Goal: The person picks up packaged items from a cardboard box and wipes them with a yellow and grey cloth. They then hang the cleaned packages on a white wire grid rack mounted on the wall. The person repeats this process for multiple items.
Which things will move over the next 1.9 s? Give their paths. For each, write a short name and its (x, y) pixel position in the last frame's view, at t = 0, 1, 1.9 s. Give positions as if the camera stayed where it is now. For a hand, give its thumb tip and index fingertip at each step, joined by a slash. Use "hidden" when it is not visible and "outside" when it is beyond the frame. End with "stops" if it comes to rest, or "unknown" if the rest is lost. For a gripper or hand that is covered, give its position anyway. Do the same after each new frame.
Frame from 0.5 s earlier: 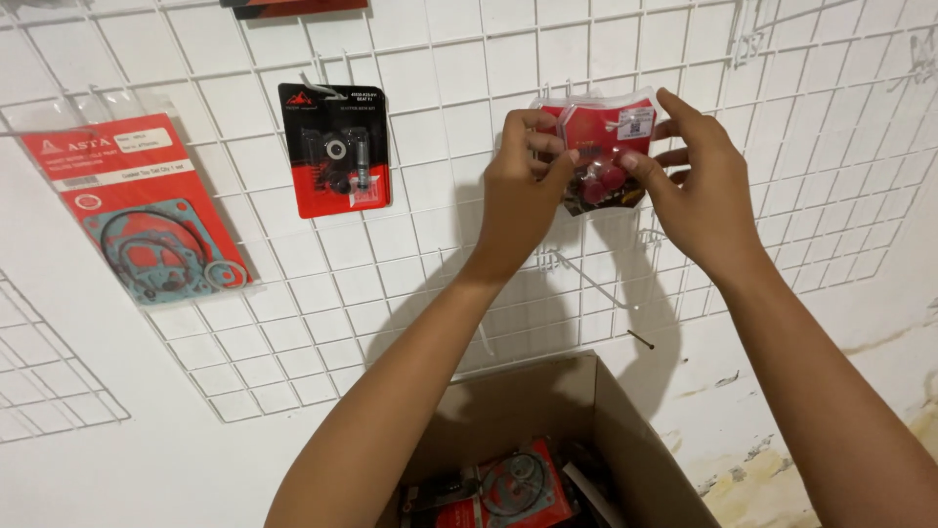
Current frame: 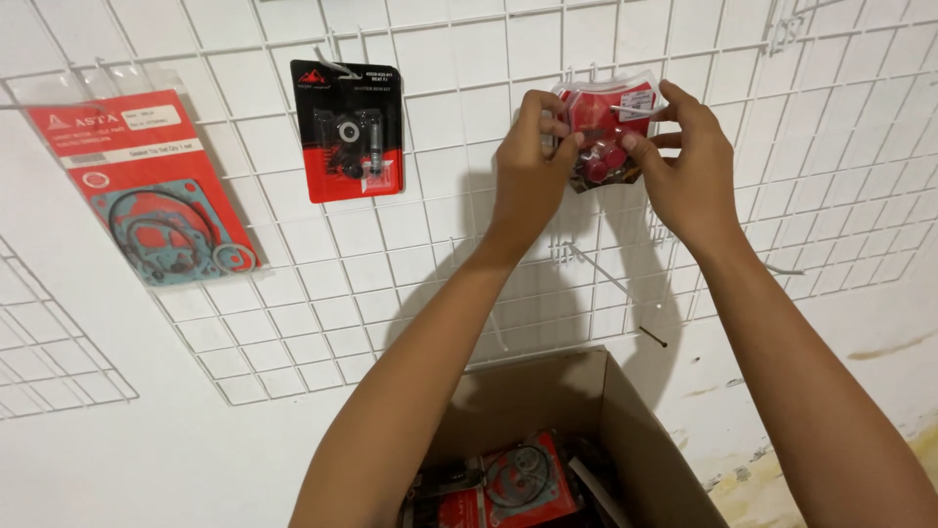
small red blister pack of round parts: (607, 135) (590, 148) hidden
left hand: (576, 140)/(567, 109) (568, 173)/(548, 157) (496, 474)/(497, 469)
right hand: (632, 144)/(665, 86) (626, 163)/(656, 112) (598, 526)/(579, 520)

